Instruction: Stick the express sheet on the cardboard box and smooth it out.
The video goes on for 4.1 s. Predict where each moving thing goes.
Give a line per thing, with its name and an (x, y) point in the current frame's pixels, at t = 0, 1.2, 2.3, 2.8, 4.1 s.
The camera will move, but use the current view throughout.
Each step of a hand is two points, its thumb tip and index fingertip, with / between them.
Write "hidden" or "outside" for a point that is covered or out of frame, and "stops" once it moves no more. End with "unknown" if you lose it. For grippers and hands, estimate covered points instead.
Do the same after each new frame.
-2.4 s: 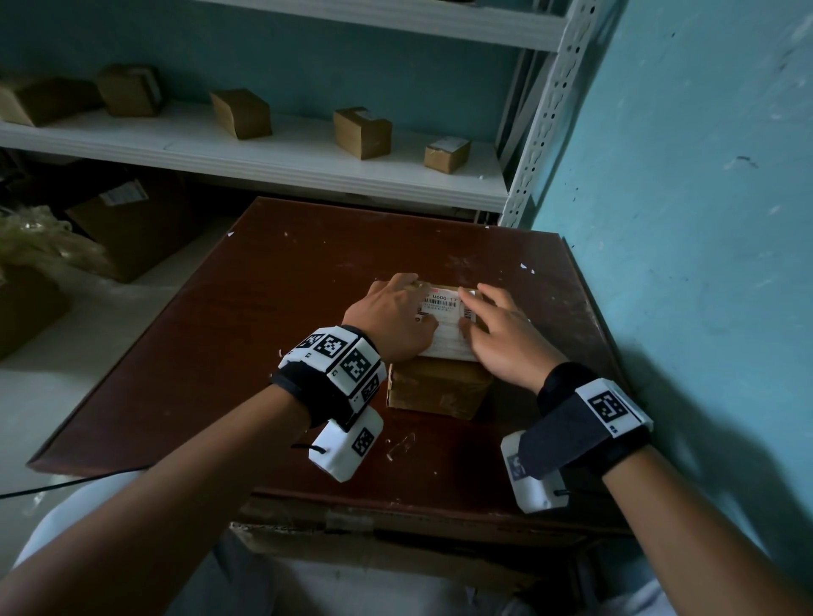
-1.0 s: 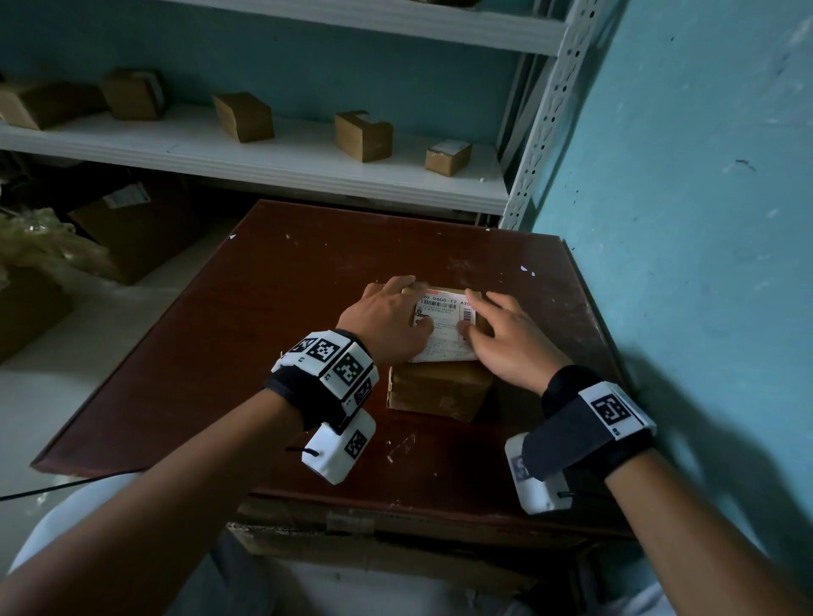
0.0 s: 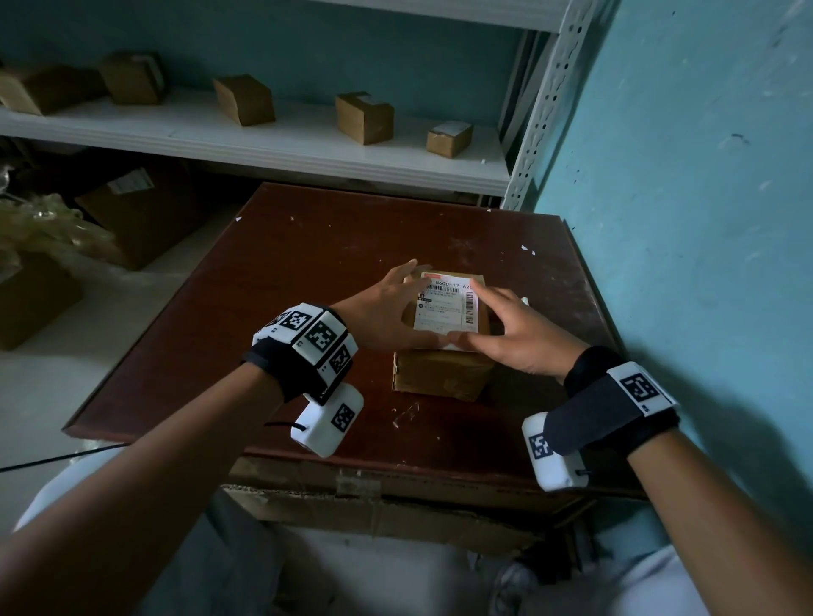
left hand: (444, 341)/(431, 272) (427, 352)/(431, 276) (422, 308)/(427, 274) (431, 286)/(429, 272) (425, 282)/(423, 277)
right hand: (450, 335)/(467, 278) (466, 356)/(469, 283) (467, 319)/(475, 274) (470, 295)/(478, 278) (423, 312)/(428, 270)

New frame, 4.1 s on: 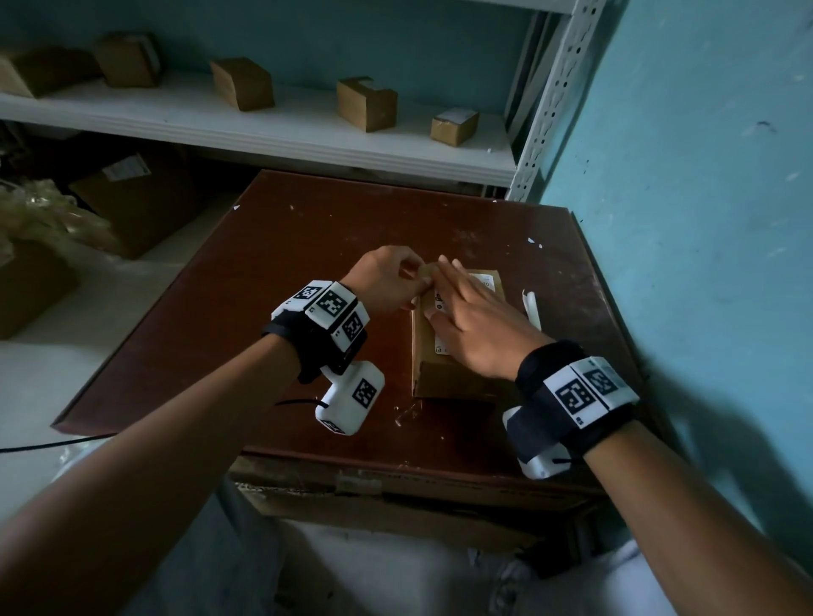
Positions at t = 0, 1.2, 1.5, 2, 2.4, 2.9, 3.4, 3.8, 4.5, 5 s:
right hand: (428, 308)/(433, 263) (453, 280)/(462, 245) (458, 293)/(467, 252) (430, 307)/(435, 263) (425, 298)/(433, 259) (437, 279)/(443, 248) (461, 289)/(470, 251) (437, 302)/(442, 261) (428, 290)/(435, 256) (458, 287)/(464, 250)

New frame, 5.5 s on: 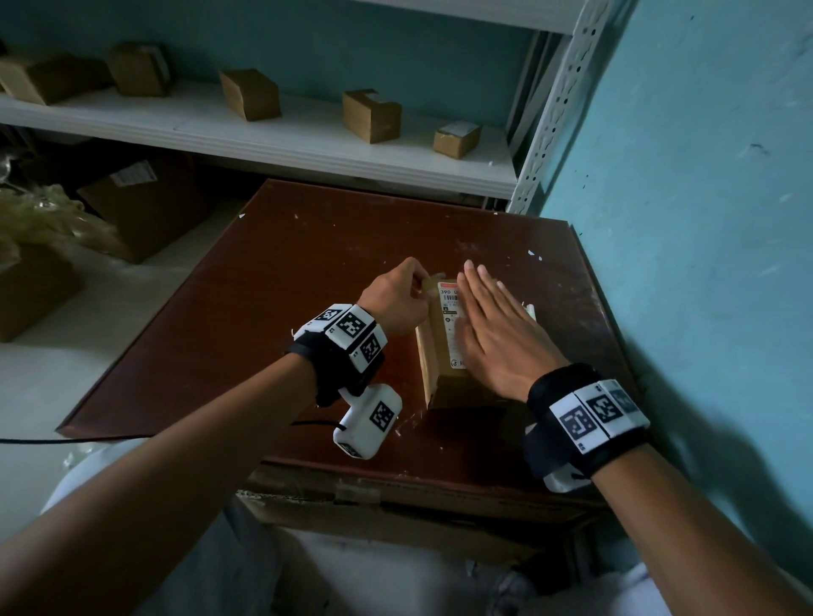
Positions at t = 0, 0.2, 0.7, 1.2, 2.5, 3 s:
brown cardboard box: (465, 344) (465, 345) (465, 345) (469, 345) (438, 327) (437, 327)
white express label: (471, 325) (474, 324) (474, 325) (475, 325) (440, 307) (440, 307)
left hand: (435, 288)/(430, 280) (436, 290)/(433, 282) (431, 288)/(433, 281) (433, 292)/(434, 280) (410, 264)/(406, 265) (411, 263)/(408, 265)
right hand: (457, 316)/(463, 273) (438, 325)/(441, 278) (433, 302)/(439, 268) (451, 288)/(458, 260) (457, 286)/(455, 287) (458, 286)/(456, 288)

